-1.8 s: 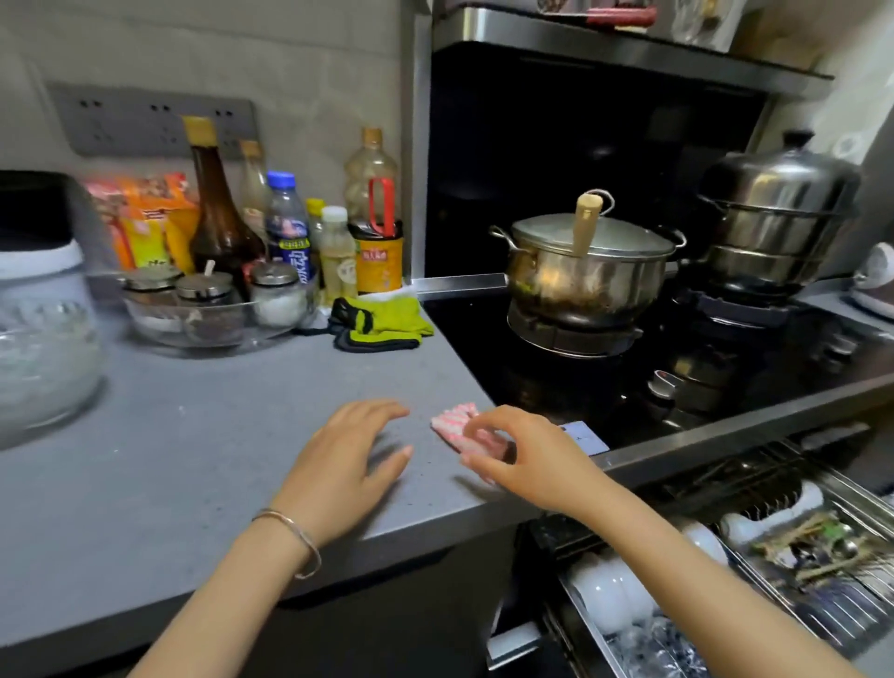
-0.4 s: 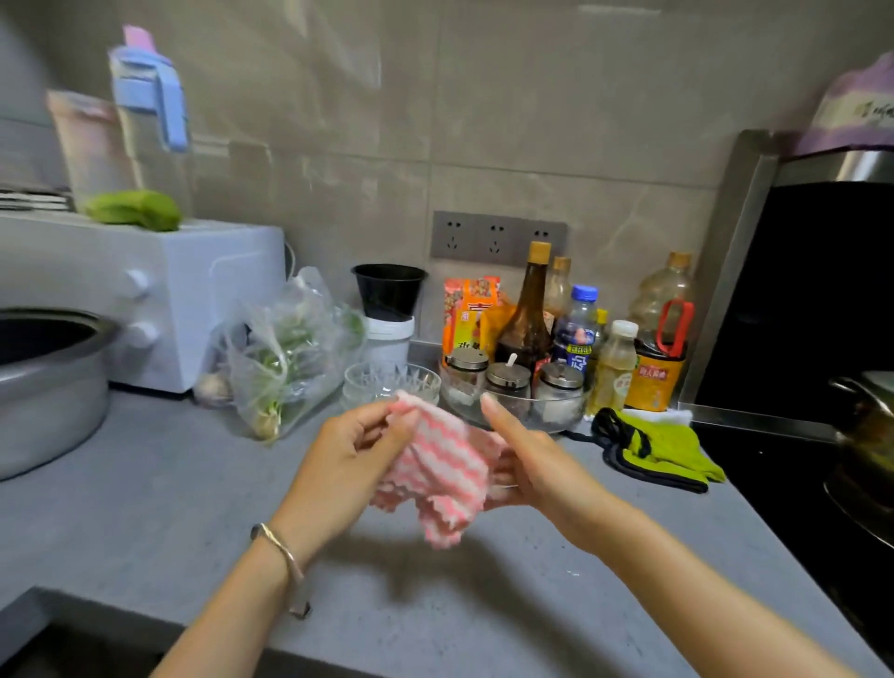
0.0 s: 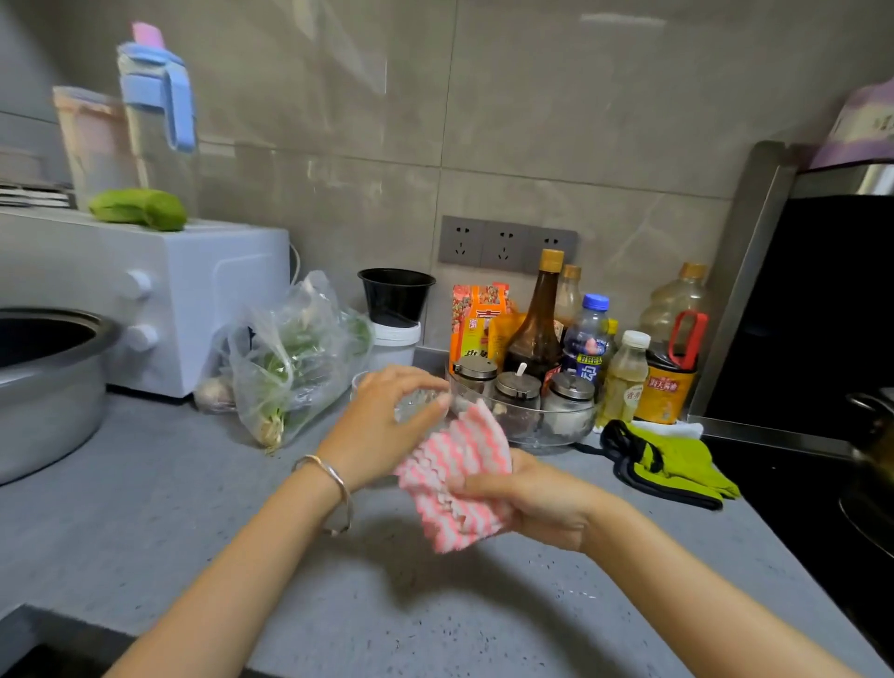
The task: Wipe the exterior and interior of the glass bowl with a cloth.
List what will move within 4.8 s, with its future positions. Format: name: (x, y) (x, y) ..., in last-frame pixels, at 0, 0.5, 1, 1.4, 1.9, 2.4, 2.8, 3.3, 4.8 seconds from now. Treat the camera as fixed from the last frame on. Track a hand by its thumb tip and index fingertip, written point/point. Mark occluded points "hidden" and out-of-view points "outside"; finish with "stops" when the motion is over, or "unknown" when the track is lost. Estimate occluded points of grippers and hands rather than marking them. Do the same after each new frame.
pink and white striped cloth: (455, 475) (486, 481) (558, 486) (739, 467) (839, 516) (822, 523) (809, 527) (852, 551) (885, 556)
patterned clear glass bowl: (405, 398) (402, 408) (440, 357) (639, 458) (757, 573) (762, 594) (751, 609) (790, 660) (799, 659)
left hand: (462, 406)/(459, 390) (418, 413)/(411, 423) (456, 353)/(445, 372) (643, 441)/(645, 469) (712, 474)/(776, 562) (728, 493)/(806, 582) (764, 525)/(798, 631) (808, 530)/(798, 644) (784, 541)/(806, 673)
right hand: (446, 490)/(435, 470) (472, 493)/(468, 481) (543, 493)/(534, 484) (753, 421)/(699, 430) (865, 491)/(779, 461) (836, 514)/(767, 463) (808, 493)/(738, 485) (822, 509)/outside (837, 510)/outside

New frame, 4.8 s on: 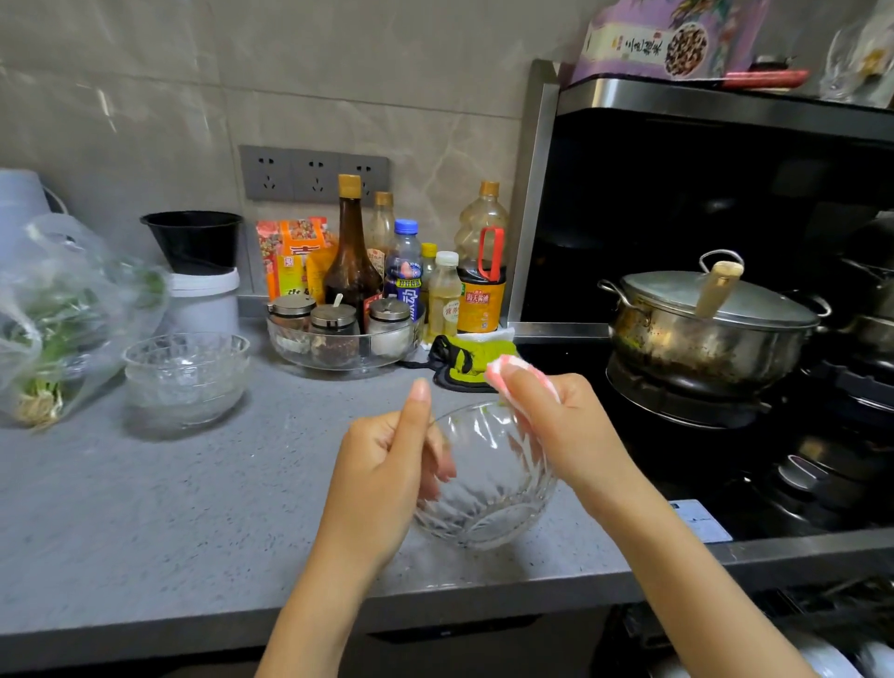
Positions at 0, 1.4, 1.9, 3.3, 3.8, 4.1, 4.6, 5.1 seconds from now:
pink and white striped cloth: (514, 382) (524, 398) (511, 393) (519, 403) (447, 447) (507, 406) (515, 403) (498, 405)
patterned clear glass bowl: (482, 474) (469, 464) (482, 491) (475, 474) (449, 486) (455, 465) (459, 482) (476, 499)
left hand: (425, 383)/(447, 476) (394, 395)/(430, 411) (456, 380)/(443, 484) (390, 380)/(429, 469) (400, 393)/(441, 475) (376, 393)/(397, 473) (387, 387)/(408, 473) (469, 381)/(448, 484)
right hand: (491, 356)/(532, 433) (510, 365)/(487, 374) (508, 359)/(516, 447) (504, 371)/(487, 428) (451, 432)/(434, 385) (529, 385)/(474, 362) (501, 377)/(466, 410) (467, 374)/(518, 459)

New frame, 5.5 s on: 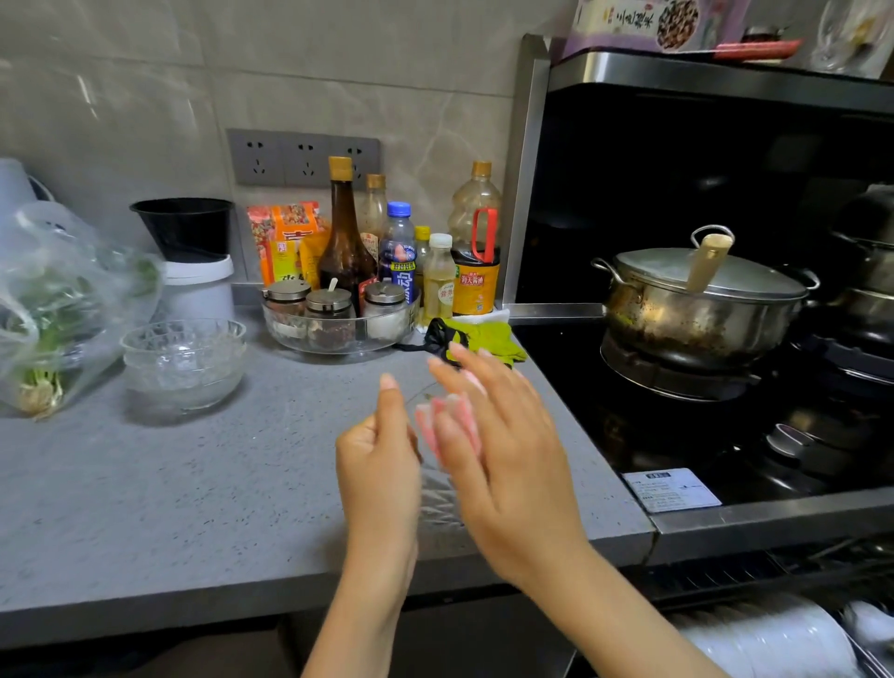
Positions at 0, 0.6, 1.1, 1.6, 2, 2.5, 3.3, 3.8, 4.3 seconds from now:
pink and white striped cloth: (446, 425) (474, 383) (532, 380) (503, 412) (476, 482) (446, 492) (471, 481) (473, 482) (466, 475)
patterned clear glass bowl: (441, 459) (455, 456) (464, 429) (467, 444) (462, 453) (458, 458) (456, 465) (455, 473) (451, 458)
left hand: (395, 373)/(428, 448) (407, 363)/(425, 452) (392, 354)/(429, 373) (452, 438)/(447, 381) (430, 440)/(442, 395) (419, 432)/(425, 398) (404, 421)/(430, 398) (400, 426)/(430, 397) (402, 414)/(426, 395)
right hand: (443, 406)/(423, 362) (475, 360)/(440, 361) (535, 341)/(526, 443) (489, 387)/(497, 469) (437, 486)/(427, 425) (448, 556)/(399, 498) (465, 526)/(433, 510) (458, 524)/(435, 505) (457, 512)/(430, 491)

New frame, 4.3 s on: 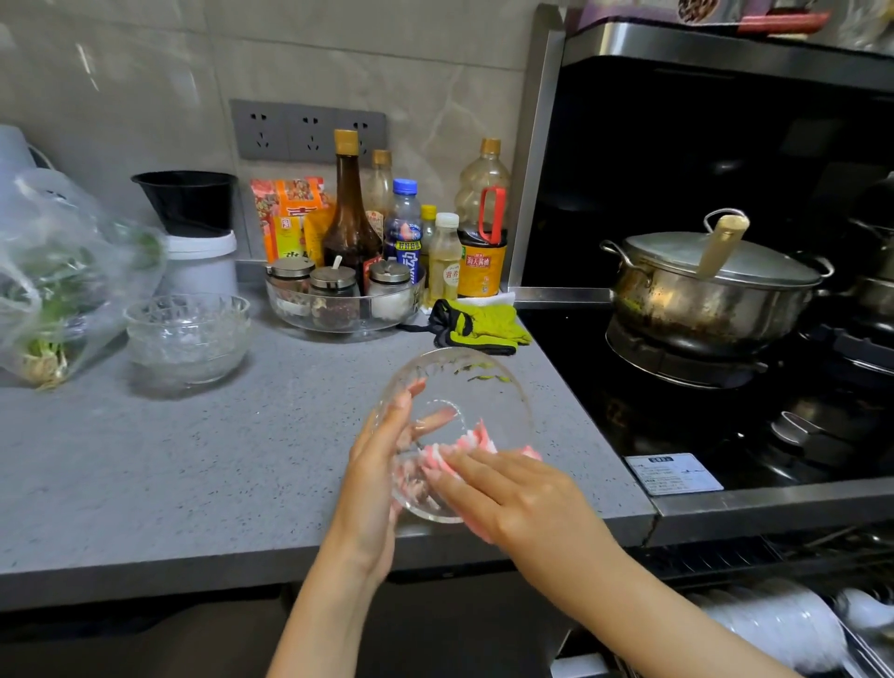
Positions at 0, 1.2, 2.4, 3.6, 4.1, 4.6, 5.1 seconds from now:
pink and white striped cloth: (469, 453) (443, 451) (465, 463) (467, 429) (490, 414) (523, 416) (474, 355)
patterned clear glass bowl: (455, 435) (462, 406) (448, 457) (476, 443) (471, 411) (461, 403) (443, 396)
left hand: (407, 389)/(431, 372) (456, 402)/(445, 374) (402, 405)/(432, 386) (430, 401)/(458, 383) (386, 359)/(465, 370) (405, 364)/(436, 368) (409, 350)/(442, 356)
right hand: (460, 488)/(433, 467) (434, 475)/(403, 447) (474, 511)/(441, 474) (450, 557)/(459, 439) (460, 445)/(460, 428) (514, 355)/(490, 393) (478, 403)/(466, 338)

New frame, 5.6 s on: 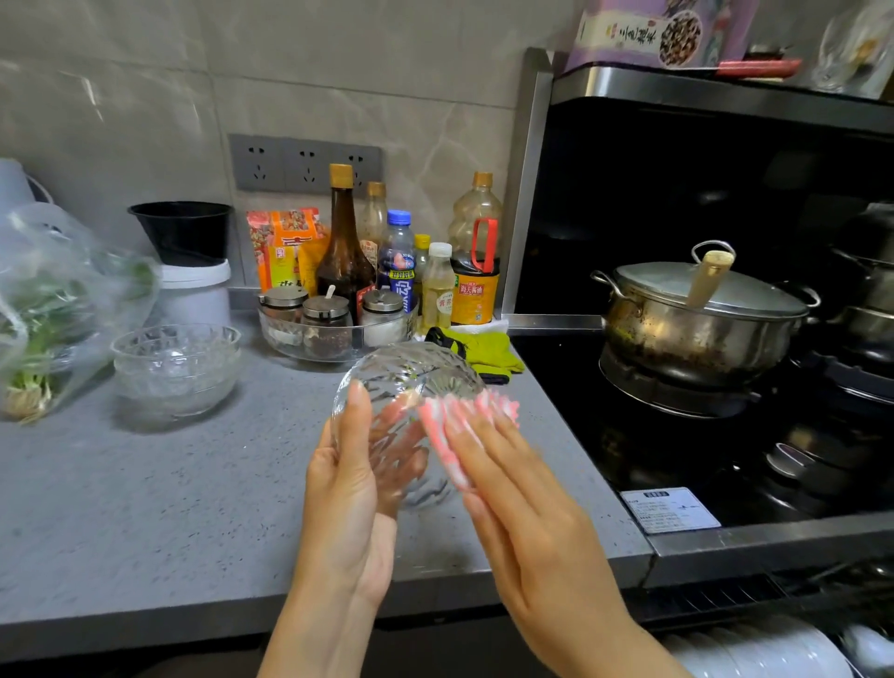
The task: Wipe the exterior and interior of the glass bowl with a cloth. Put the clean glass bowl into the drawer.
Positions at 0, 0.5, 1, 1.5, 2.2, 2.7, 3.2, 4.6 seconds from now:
pink and white striped cloth: (461, 425) (526, 405) (559, 480) (547, 478) stops
patterned clear glass bowl: (411, 425) (459, 441) (454, 449) (713, 534) outside outside outside outside
left hand: (367, 386)/(404, 387) (411, 397)/(440, 401) (408, 418)/(424, 411) (672, 474)/(669, 466) outside/(739, 657) outside outside (784, 569)/(756, 504)
right hand: (465, 479)/(452, 409) (522, 418)/(495, 363) (552, 515)/(540, 454) (794, 567)/(707, 521) outside/(893, 665) outside outside (800, 553)/(781, 521)

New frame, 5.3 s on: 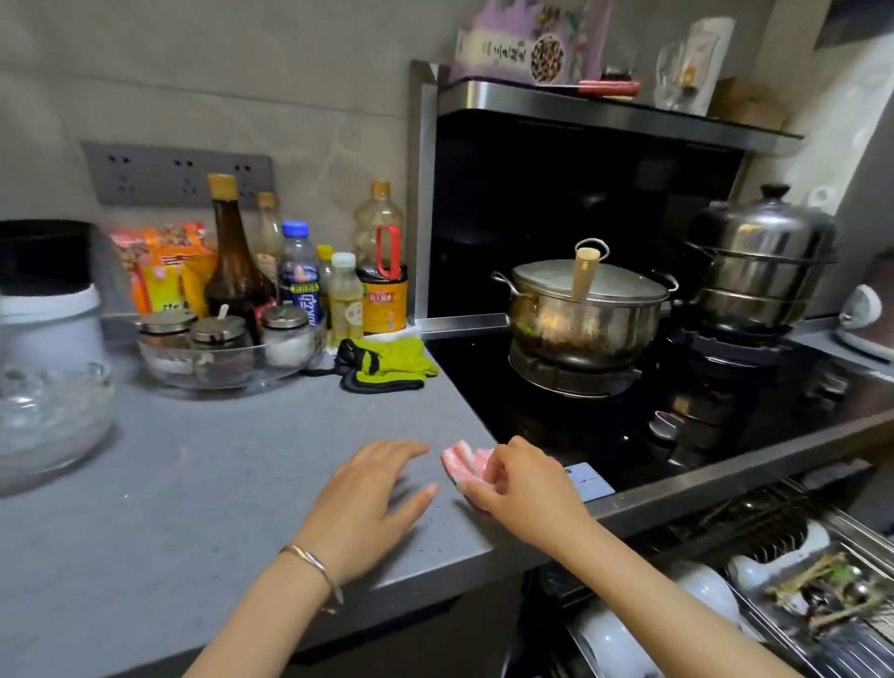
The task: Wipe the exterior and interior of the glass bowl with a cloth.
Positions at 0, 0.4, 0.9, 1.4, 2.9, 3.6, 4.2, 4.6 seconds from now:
pink and white striped cloth: (469, 468) (433, 454) (295, 449) (193, 444) (449, 357) (405, 421) (404, 412) (433, 404)
patterned clear glass bowl: (39, 417) (39, 417) (39, 417) (39, 417) (372, 373) (389, 457) (376, 464) (392, 473)
left hand: (439, 487)/(438, 440) (397, 430)/(392, 405) (254, 393)/(266, 399) (32, 389)/(26, 359) (337, 334)/(362, 359) (346, 374)/(410, 412) (318, 386)/(393, 426) (366, 404)/(373, 471)
right hand: (461, 478)/(491, 492) (440, 401)/(440, 394) (277, 422)/(266, 408) (129, 447)/(115, 439) (413, 309)/(391, 318) (390, 404)/(370, 354) (382, 398)/(354, 363) (401, 368)/(411, 425)

